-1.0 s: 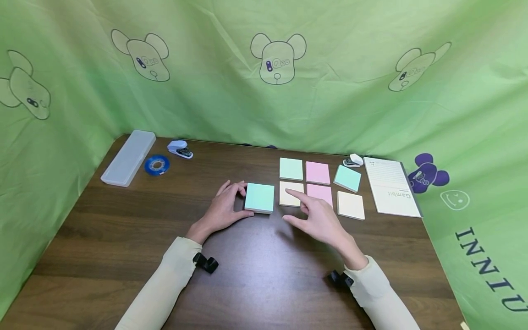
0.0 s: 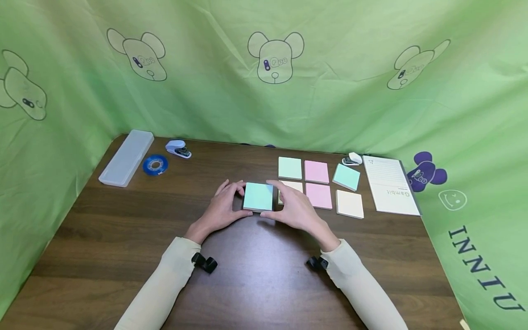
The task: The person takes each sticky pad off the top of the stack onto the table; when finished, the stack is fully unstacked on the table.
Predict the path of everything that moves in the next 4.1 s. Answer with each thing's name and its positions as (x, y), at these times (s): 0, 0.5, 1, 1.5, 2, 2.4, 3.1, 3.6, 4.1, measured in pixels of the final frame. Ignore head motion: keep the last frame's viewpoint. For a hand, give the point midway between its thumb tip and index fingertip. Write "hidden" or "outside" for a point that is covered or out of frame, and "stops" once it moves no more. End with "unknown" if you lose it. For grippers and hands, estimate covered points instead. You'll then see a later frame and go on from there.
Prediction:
mint green sticky pad: (258, 196) (258, 196) (258, 196) (259, 196) (261, 195) (263, 194) (269, 194) (280, 199) (285, 205)
right hand: (268, 198) (263, 197) (263, 199) (264, 198) (266, 198) (268, 196) (274, 196) (284, 202) (291, 208)

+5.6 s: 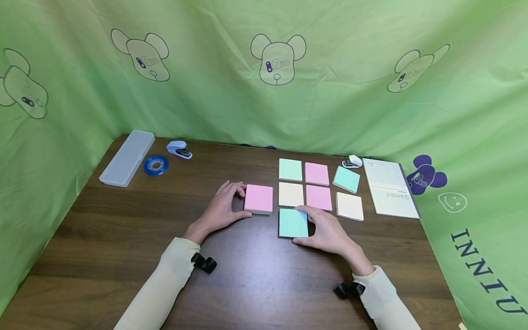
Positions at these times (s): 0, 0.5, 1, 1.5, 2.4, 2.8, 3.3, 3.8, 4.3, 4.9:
right hand: (299, 226) (298, 228) (298, 229) (298, 228) (292, 212) (281, 205) (272, 199) stops

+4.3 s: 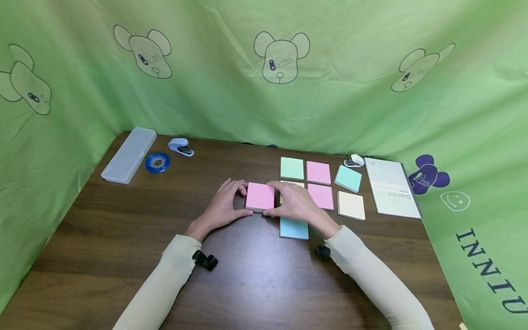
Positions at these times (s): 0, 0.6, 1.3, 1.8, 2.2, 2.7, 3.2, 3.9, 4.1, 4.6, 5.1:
pink sticky pad: (261, 196) (261, 195) (265, 195) (271, 197) (280, 199) (289, 203) (303, 208) (318, 216) (321, 219) (325, 224) (325, 226)
right hand: (270, 199) (270, 199) (273, 198) (281, 200) (289, 203) (299, 208) (312, 213) (327, 221) (330, 224) (335, 228) (335, 229)

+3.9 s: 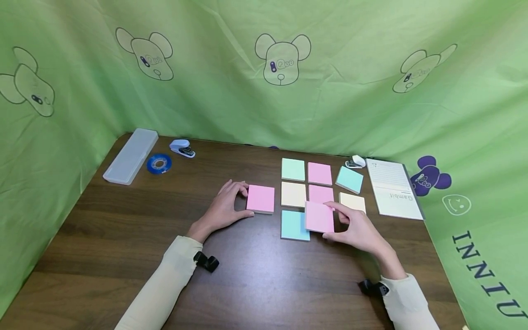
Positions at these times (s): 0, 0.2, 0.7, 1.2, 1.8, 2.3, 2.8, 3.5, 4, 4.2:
pink sticky pad: (319, 217) (321, 220) (326, 225) (326, 227) (326, 228) (326, 229) (321, 229) stops
right hand: (328, 223) (331, 226) (336, 229) (336, 231) (336, 233) (336, 233) (335, 231) (324, 210) (304, 200) (298, 195)

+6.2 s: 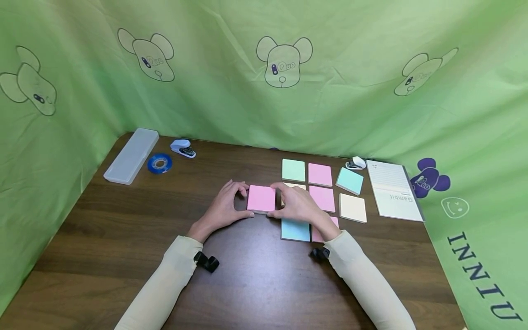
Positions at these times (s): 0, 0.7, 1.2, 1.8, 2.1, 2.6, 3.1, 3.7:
pink sticky pad: (262, 198) (266, 194) (268, 183) (270, 172) stops
right hand: (273, 202) (278, 197) (279, 187) (281, 175) stops

